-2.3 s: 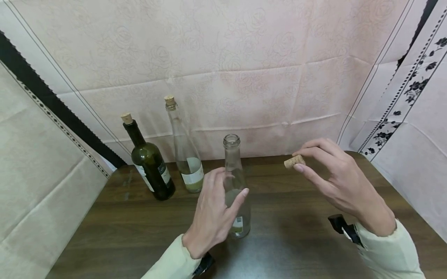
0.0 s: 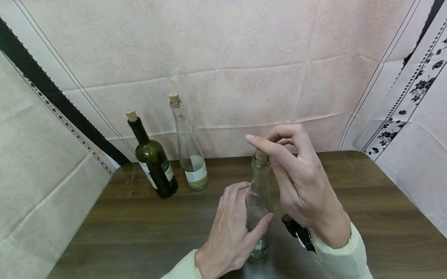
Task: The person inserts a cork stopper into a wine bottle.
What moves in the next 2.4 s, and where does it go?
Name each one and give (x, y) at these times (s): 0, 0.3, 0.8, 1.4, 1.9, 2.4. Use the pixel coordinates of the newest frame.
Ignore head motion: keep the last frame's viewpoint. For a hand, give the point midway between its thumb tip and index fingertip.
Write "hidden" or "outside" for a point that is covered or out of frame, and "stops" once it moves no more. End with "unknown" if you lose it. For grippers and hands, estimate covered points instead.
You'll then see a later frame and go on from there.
clear glass wine bottle: (259, 209) (259, 210) (259, 209) (248, 192) (238, 177) (231, 163)
cork stopper: (262, 155) (262, 155) (262, 152) (247, 137) (235, 122) (226, 111)
left hand: (263, 199) (263, 200) (263, 201) (252, 188) (239, 173) (230, 159)
right hand: (258, 147) (262, 147) (270, 145) (284, 158) (293, 170) (298, 176)

